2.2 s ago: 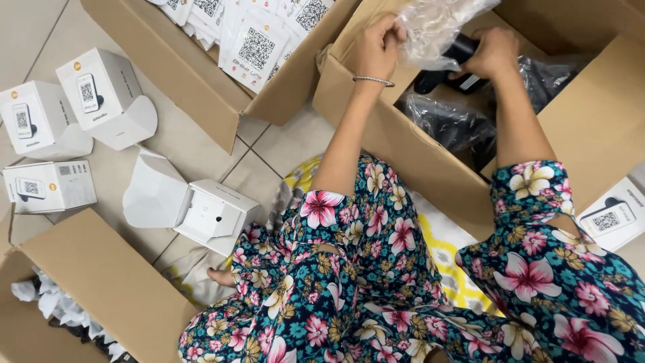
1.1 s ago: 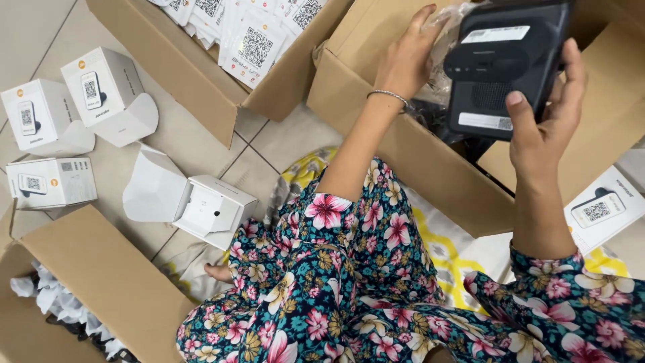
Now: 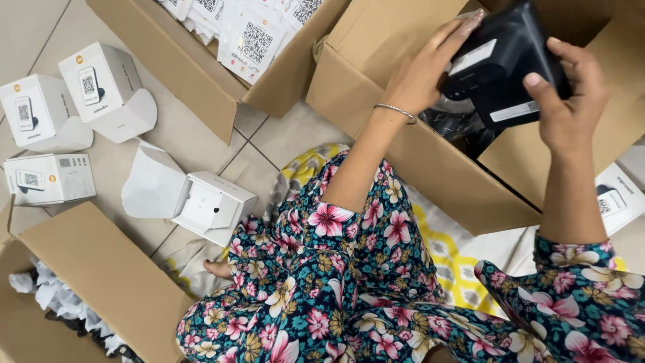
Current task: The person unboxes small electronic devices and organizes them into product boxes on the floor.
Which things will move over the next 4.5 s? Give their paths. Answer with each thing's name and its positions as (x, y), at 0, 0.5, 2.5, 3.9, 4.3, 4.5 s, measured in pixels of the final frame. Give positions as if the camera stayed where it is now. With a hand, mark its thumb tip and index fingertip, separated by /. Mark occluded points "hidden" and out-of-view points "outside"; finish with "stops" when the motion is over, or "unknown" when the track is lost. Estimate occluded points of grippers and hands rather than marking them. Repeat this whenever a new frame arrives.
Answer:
black payment speaker with white QR face: (507, 67) (472, 65) (304, 133) (309, 159) (315, 155) (324, 162)
clear plastic bag: (469, 46) (478, 42) (304, 128) (297, 151) (306, 147) (318, 155)
left hand: (433, 76)/(470, 18) (420, 86)/(455, 21) (322, 59)/(325, 61) (297, 152)/(289, 145) (294, 151)/(285, 140) (310, 169)/(294, 155)
right hand: (530, 77)/(551, 50) (486, 94)/(496, 79) (301, 94)/(290, 79) (298, 151)/(298, 147) (310, 140)/(295, 127) (327, 126)/(320, 121)

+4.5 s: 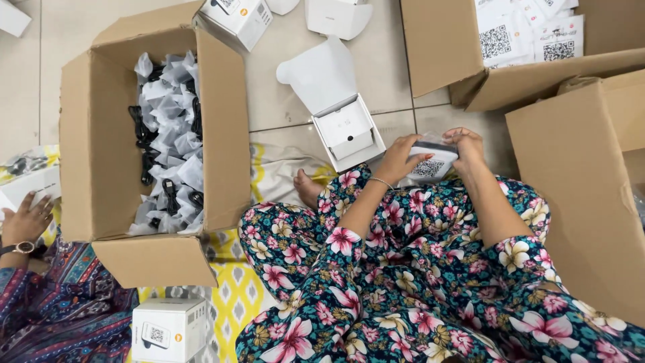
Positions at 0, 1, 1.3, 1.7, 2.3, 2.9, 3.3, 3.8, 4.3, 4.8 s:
black payment speaker with white QR face: (429, 163) (365, 138) (365, 137) (365, 130) (345, 158) (345, 158) (345, 158) hidden hidden hidden
white product box: (348, 133) (359, 133) (360, 131) (362, 127) (343, 160) (343, 160) (343, 160) (360, 121) (369, 118) (359, 116)
white QR code card: hidden hidden hidden hidden hidden hidden (556, 30) (352, 112) (353, 106) (353, 106)
left hand: (429, 157)/(423, 138) (363, 165)/(346, 133) (365, 169)/(341, 125) (362, 158)/(344, 113) (521, 40)/(524, 34) (499, 50)/(497, 36) (522, 28)/(511, 34) (348, 122)/(330, 114) (338, 104)/(324, 110) (308, 86)/(328, 78)
right hand: (450, 140)/(448, 132) (378, 119)/(383, 115) (377, 122)/(378, 116) (378, 116)/(376, 106) (530, 61)/(540, 51) (518, 76)/(530, 67) unknown

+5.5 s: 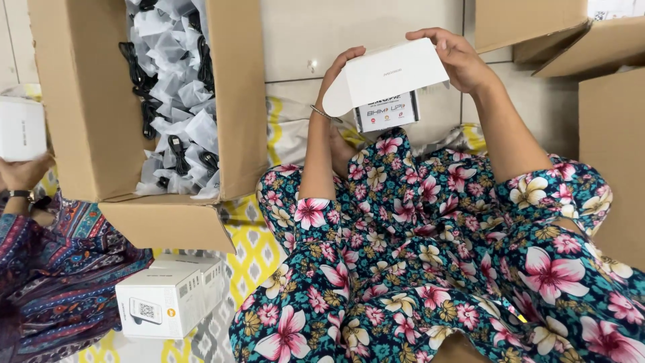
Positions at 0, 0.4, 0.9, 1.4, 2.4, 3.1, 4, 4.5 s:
white product box: (388, 86) (388, 89) (386, 88) (383, 87) (386, 84) (386, 75) (385, 64) (395, 53)
left hand: (359, 69)/(364, 51) (362, 71)/(365, 51) (360, 67)/(363, 50) (360, 66)/(363, 49) (366, 84)/(367, 58) (358, 96)/(358, 59) outside/(353, 24) (361, 23)/(346, 42)
right hand: (437, 46)/(410, 37) (443, 60)/(409, 43) (421, 54)/(403, 44) (424, 40)/(402, 42) (415, 107)/(413, 55) (410, 106)/(414, 51) (459, 19)/(444, 19) (450, 28)/(445, 28)

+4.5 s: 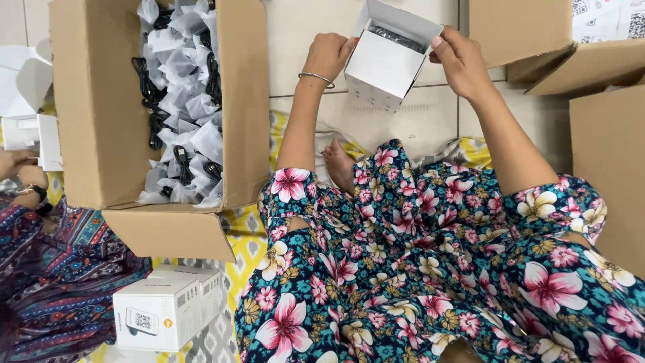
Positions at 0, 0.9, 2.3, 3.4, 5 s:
white product box: (388, 63) (387, 64) (414, 134) outside hidden
left hand: (358, 37)/(344, 54) (373, 68)/(367, 43) (405, 146)/(396, 93) outside (416, 134)/(411, 127)
right hand: (436, 40)/(432, 41) (391, 96)/(406, 64) (426, 159)/(416, 106) outside (417, 128)/(416, 131)

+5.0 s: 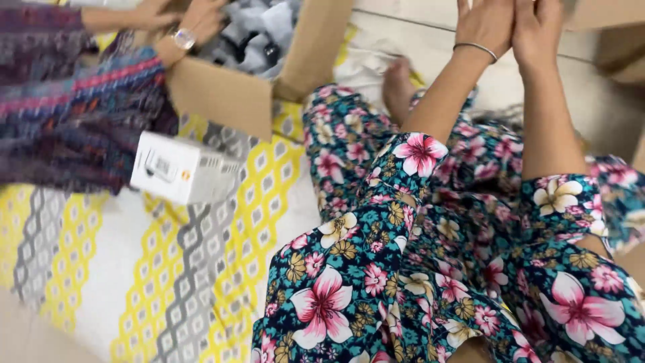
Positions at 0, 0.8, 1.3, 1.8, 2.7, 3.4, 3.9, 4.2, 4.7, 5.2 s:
white product box: (171, 169) (186, 158) outside outside outside outside outside outside outside outside
left hand: (512, 14)/(509, 4) (158, 176)/(164, 167) outside outside (471, 100)/(461, 99) (480, 66)/outside (477, 29)/outside outside outside (453, 22)/outside
right hand: outside/(518, 1) (197, 148)/(199, 140) outside (524, 27)/(515, 32) (528, 10)/(515, 26) (517, 35)/(513, 43) outside (478, 15)/outside (472, 37)/(479, 27) (486, 27)/outside

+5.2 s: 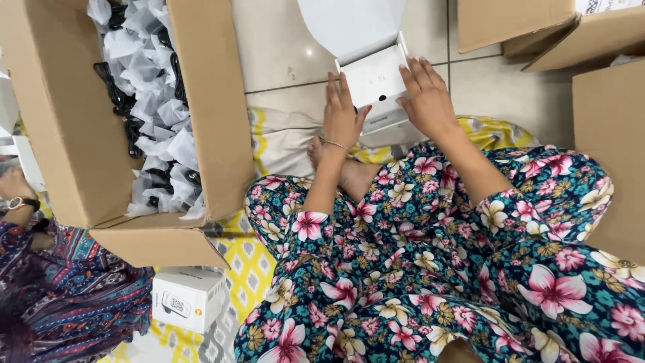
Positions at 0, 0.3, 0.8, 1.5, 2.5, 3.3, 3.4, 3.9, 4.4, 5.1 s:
plastic-wrapped payment speaker with white QR face: hidden hidden hidden hidden (551, 166) (402, 143) (402, 142) (411, 147) (414, 148) (388, 80)
left hand: (369, 106)/(338, 72) (365, 101)/(333, 79) (368, 107)/(343, 91) outside (522, 184)/(550, 142) (395, 124)/(385, 132) (393, 125)/(385, 130) (392, 149)/(394, 139) (400, 150)/(388, 137) (368, 85)/(348, 71)
right hand: (401, 101)/(404, 65) (407, 89)/(405, 60) (407, 90)/(406, 43) unknown

